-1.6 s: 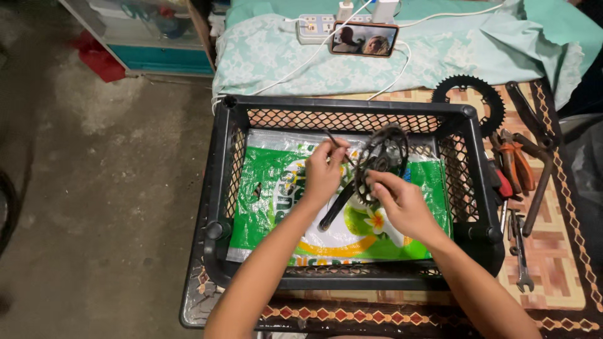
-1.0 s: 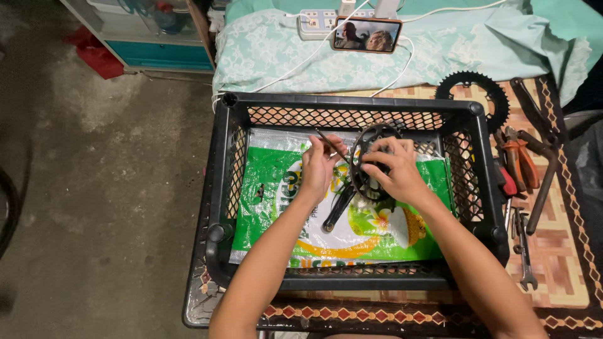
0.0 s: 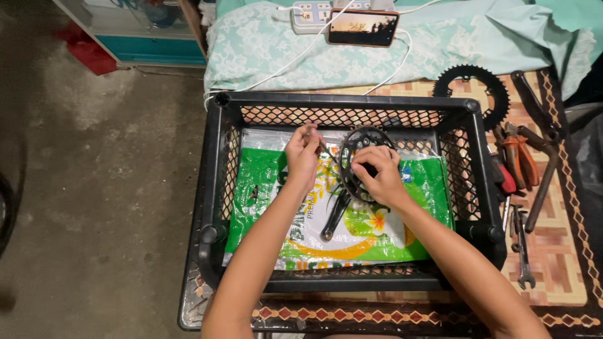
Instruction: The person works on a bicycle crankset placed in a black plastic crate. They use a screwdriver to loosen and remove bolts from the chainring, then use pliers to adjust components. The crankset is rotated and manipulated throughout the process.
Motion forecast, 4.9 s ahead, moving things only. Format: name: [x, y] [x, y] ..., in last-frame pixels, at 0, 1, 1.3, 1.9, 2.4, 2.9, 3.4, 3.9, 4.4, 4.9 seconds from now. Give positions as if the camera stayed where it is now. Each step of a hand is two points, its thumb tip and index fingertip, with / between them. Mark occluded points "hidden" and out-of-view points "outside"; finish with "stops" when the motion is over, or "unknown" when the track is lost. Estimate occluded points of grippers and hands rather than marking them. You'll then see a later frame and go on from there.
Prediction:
dark metal hex key: [326, 151] [318, 158] [315, 185] [320, 195] [319, 162] [321, 166] [328, 196] [317, 170] [316, 165] [314, 181]
left hand: [315, 128]/[316, 125] [303, 143]/[300, 147] [305, 192]/[300, 199] [313, 209]/[307, 208] [297, 155]/[299, 155] [299, 156]/[298, 158] [321, 226]/[321, 218] [290, 168]/[294, 166] [304, 155]/[300, 153] [298, 183]/[294, 180]

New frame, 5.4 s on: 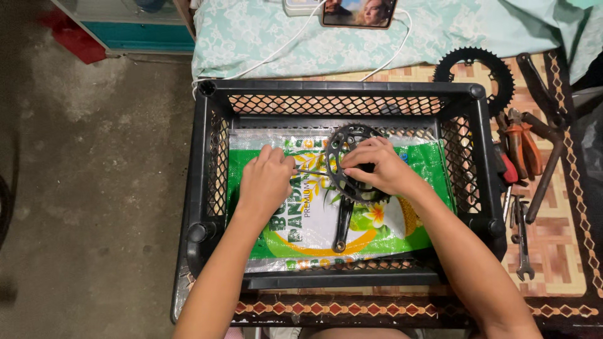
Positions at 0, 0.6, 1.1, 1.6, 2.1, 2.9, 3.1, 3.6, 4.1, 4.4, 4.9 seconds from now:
left hand: [292, 172]/[288, 170] [291, 177]/[286, 176] [290, 179]/[285, 179] [293, 172]/[287, 169] [302, 176]/[299, 164] [521, 198]/[526, 186] [518, 194]/[522, 182] [515, 192]/[521, 178] [515, 189]/[522, 177] [517, 192]/[522, 178] [507, 166]/[514, 161]
right hand: [348, 175]/[345, 168] [346, 175]/[346, 170] [357, 172]/[352, 162] [549, 184]/[553, 174] [514, 193]/[517, 183] [567, 216]/[571, 211] [550, 184]/[551, 175] [568, 183]/[576, 178] [520, 190]/[527, 161] [515, 197]/[510, 164] [509, 209]/[525, 197]

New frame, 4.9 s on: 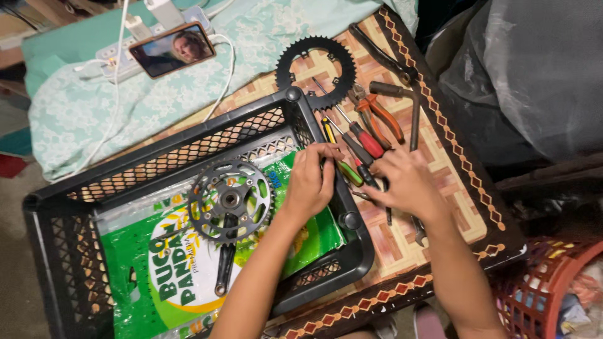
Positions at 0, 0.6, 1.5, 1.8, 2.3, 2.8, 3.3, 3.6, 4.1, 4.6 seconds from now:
dark metal hex key: hidden hidden [177, 233] [184, 223] stops
black-handled screwdriver with red collar: [356, 149] [356, 149] [212, 171] [219, 177] [221, 183] [221, 184] [222, 184] [221, 185] [235, 217] [238, 234]
left hand: [329, 161]/[330, 155] [233, 177]/[231, 167] [181, 242]/[169, 221] [181, 231]/[171, 221] [172, 227]/[166, 220] [174, 225]/[166, 223] [172, 225]/[167, 224] [175, 224]/[167, 224] stops
right hand: [367, 190]/[376, 173] [377, 169]/[381, 157] [193, 188]/[190, 177] [199, 194]/[196, 184] [200, 202]/[190, 192] [200, 203]/[191, 193] [198, 203]/[192, 193] [200, 205]/[192, 196] [206, 234]/[191, 233] [213, 245]/[198, 248]

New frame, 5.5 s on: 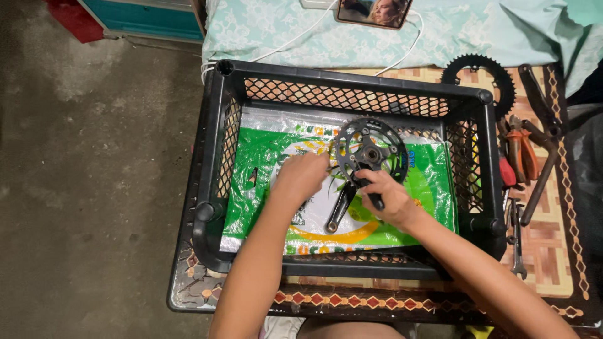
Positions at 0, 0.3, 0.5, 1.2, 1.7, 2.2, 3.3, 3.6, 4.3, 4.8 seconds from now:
dark metal hex key: [333, 168] [330, 166] [331, 167] [331, 166] [327, 164] [331, 163] [340, 157] [342, 157] [341, 160] [319, 188]
black-handled screwdriver with red collar: [373, 196] [385, 172] [386, 149] [387, 137] [388, 160] [394, 164] [398, 149] [398, 147] [398, 147] [403, 148]
left hand: [322, 176]/[319, 170] [321, 173]/[316, 165] [323, 172]/[317, 164] [322, 171]/[317, 164] [311, 164]/[312, 158] [313, 163]/[315, 157] [331, 157]/[332, 153] [331, 155]/[341, 144] [341, 153]/[343, 157] [340, 165]/[350, 168]
right hand: [361, 195]/[366, 187] [372, 171]/[381, 163] [381, 150]/[391, 140] [388, 137]/[392, 124] [387, 162]/[396, 154] [393, 164]/[404, 158] [401, 148]/[407, 138] [402, 144]/[406, 135] [402, 145]/[405, 135] [410, 146]/[410, 137]

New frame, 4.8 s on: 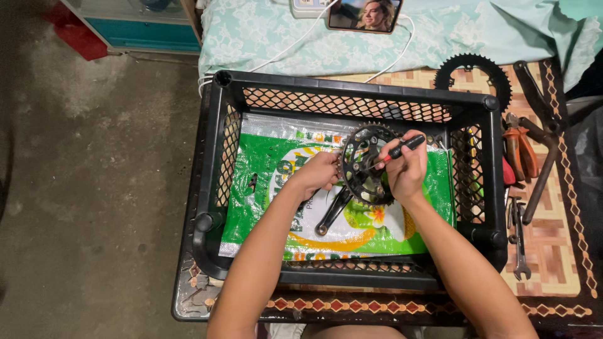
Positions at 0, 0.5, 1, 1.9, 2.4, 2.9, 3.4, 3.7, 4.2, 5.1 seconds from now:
bicycle crankset with chainring and black arm: [366, 168] [365, 167] [372, 166] [368, 151] [368, 149] [367, 150] [366, 149] [366, 148] [365, 152] [356, 163]
dark metal hex key: [318, 191] [315, 197] [323, 203] hidden hidden [360, 217] [365, 225] [365, 230] [367, 229] [344, 201]
black-handled screwdriver with red collar: [399, 150] [399, 148] [370, 168] [404, 170] [404, 169] [402, 171] [399, 170] [400, 169] [401, 171] [397, 145]
left hand: [338, 168]/[348, 171] [340, 173]/[351, 170] [347, 174]/[356, 173] [356, 166]/[363, 160] [359, 172]/[360, 163] [362, 173]/[358, 171] [365, 173]/[360, 173] [369, 187]/[356, 175] [373, 242]/[355, 186] [355, 209]/[348, 159]
right hand: [406, 147]/[406, 138] [404, 147]/[405, 139] [349, 187]/[372, 164] [385, 176]/[397, 165] [389, 174]/[397, 165] [386, 175]/[395, 167] [384, 176]/[390, 166] [383, 175]/[392, 165] [379, 176]/[392, 168] [408, 139]/[400, 131]

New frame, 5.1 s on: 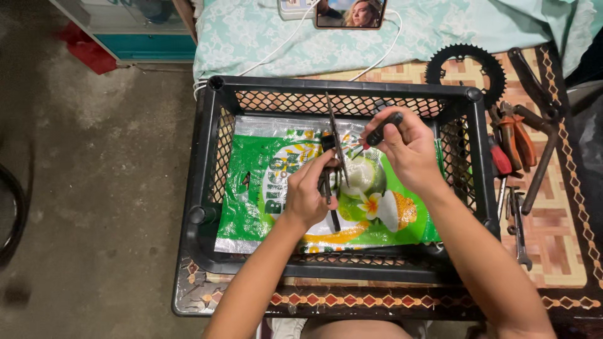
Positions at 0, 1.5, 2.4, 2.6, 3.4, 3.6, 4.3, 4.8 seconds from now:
dark metal hex key: [328, 190] [330, 189] [341, 203] [343, 210] stops
black-handled screwdriver with red collar: [378, 134] [374, 127] [376, 125] [376, 124] [361, 127] [365, 124] [369, 131] [369, 130]
left hand: [336, 197]/[332, 151] [338, 202]/[334, 156] [347, 215]/[341, 157] [353, 226]/[342, 156] [348, 234]/[341, 161] [348, 233]/[341, 166] [343, 219]/[337, 186] [343, 217]/[335, 186]
right hand: [388, 127]/[380, 120] [360, 117]/[377, 116] [366, 110]/[370, 113] [366, 111]/[370, 114] [354, 118]/[351, 125] [358, 113]/[354, 121] [365, 115]/[361, 123] [367, 114]/[362, 124]

